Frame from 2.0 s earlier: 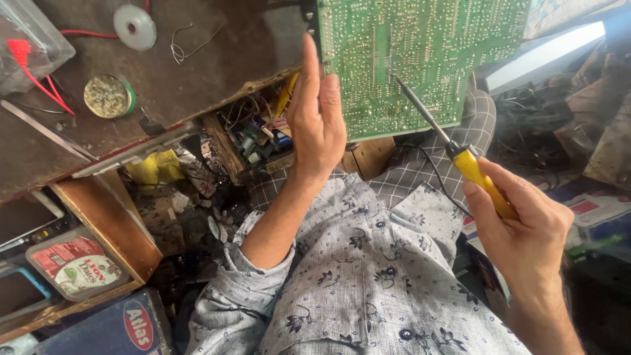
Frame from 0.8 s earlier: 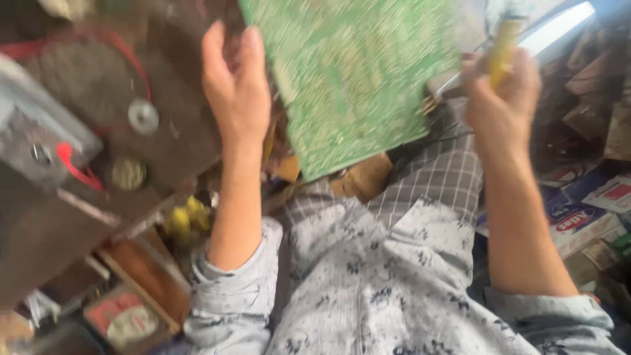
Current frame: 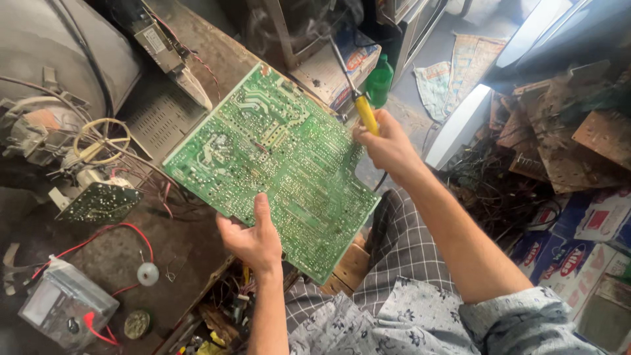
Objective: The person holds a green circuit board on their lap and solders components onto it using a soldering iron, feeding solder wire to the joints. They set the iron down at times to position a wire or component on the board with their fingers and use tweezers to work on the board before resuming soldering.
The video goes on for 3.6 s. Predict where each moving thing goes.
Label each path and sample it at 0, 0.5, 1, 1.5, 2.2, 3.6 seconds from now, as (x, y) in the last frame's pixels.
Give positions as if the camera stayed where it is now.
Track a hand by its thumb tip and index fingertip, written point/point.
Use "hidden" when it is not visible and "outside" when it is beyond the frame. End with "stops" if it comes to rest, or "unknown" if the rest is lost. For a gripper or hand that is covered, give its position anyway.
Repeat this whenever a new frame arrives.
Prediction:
green circuit board: (274, 173) (299, 185) (307, 202) (305, 204) (297, 200) (291, 197)
yellow-handled soldering iron: (358, 97) (433, 173) (429, 263) (369, 273) (356, 261) (376, 259)
left hand: (260, 196)/(238, 192) (268, 193)/(237, 186) (268, 194)/(237, 185) (268, 192)/(238, 185) (261, 188)/(227, 181) (252, 186)/(219, 179)
right hand: (355, 131)/(360, 119) (454, 204)/(450, 187) (447, 299)/(445, 278) (383, 290)/(380, 276) (370, 277)/(366, 263) (396, 270)/(395, 257)

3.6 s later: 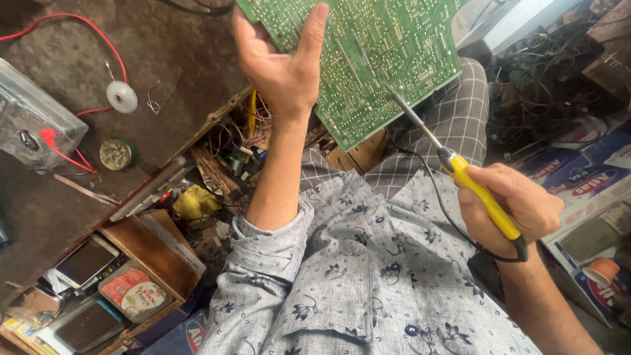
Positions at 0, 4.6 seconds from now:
yellow-handled soldering iron: (449, 160) outside
right hand: (469, 178)/(478, 165) outside

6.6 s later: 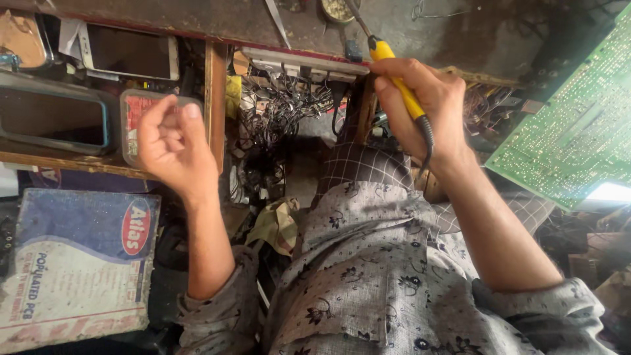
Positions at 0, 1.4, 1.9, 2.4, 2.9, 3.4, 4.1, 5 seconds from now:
green circuit board: (582, 123) outside outside outside outside outside outside (627, 154)
yellow-handled soldering iron: (380, 49) (539, 244) (541, 238) (541, 235) (572, 267) (555, 258) (546, 249) (544, 239)
left hand: (193, 109)/(174, 100) (482, 180)/(490, 128) (479, 183)/(489, 129) (482, 183)/(499, 126) (483, 185)/(498, 129) (481, 185)/(494, 130) (471, 185)/(490, 133) (472, 186)/(488, 132)
right hand: (387, 83)/(381, 70) (550, 269)/(556, 263) (551, 264)/(553, 257) (557, 265)/(550, 250) (582, 291)/(577, 284) (575, 290)/(565, 282) (563, 276)/(557, 269) (562, 265)/(553, 258)

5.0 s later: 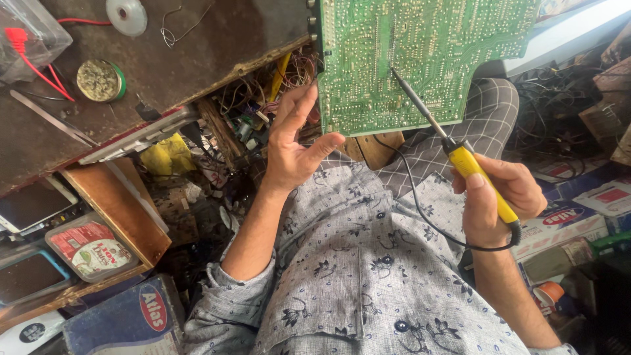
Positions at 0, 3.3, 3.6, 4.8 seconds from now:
green circuit board: (412, 51) (442, 60) stops
yellow-handled soldering iron: (455, 150) (606, 149) (572, 120) (485, 136)
bent piece of solder wire: (173, 38) hidden hidden (389, 69)
left hand: (341, 146)/(318, 88) (232, 14)/(224, 19) (319, 52)/(312, 55) (387, 75)/(373, 76)
right hand: (479, 171)/(476, 164) (591, 167)/(572, 151) (544, 157)/(576, 139) (498, 159)/(515, 136)

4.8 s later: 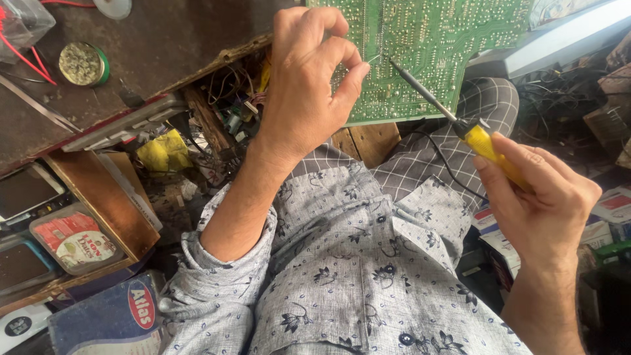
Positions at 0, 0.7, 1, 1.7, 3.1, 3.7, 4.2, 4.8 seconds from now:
yellow-handled soldering iron: (469, 132) (466, 130) (464, 131) (483, 126) (470, 129) (465, 123) (465, 123) (532, 127)
right hand: (483, 157)/(500, 132) (479, 152)/(496, 129) (478, 153)/(493, 131) (490, 149)/(509, 130) (482, 148)/(497, 127) (475, 144)/(492, 122) (477, 146)/(491, 124) (592, 134)/(576, 154)

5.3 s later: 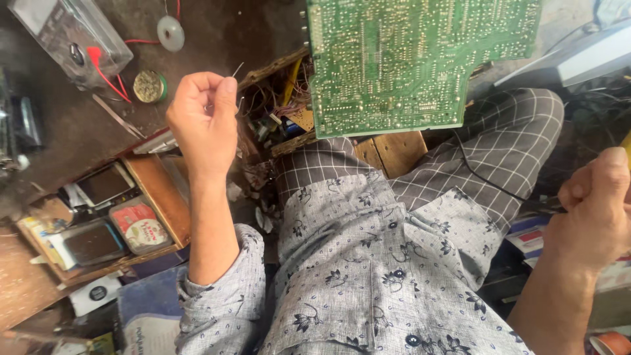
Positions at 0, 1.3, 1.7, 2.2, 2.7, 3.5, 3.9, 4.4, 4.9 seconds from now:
yellow-handled soldering iron: (626, 145) (524, 118) (198, 92) (207, 94) (494, 169) (465, 155) (464, 153) (470, 161) (476, 167)
bent piece of solder wire: (236, 73) hidden hidden hidden hidden (186, 15) stops
left hand: (229, 81)/(223, 85) (81, 90)/(38, 91) (89, 190)/(59, 198) (121, 171)/(94, 172) (326, 149)/(291, 97) (336, 142)/(317, 98) (337, 143)/(320, 100) stops
right hand: (613, 154)/(588, 179) (506, 167)/(515, 157) (221, 108)/(219, 93) (237, 120)/(232, 95) (499, 206)/(525, 187) (478, 186)/(497, 158) (479, 184)/(495, 153) (486, 194)/(503, 166) (489, 199)/(509, 172)

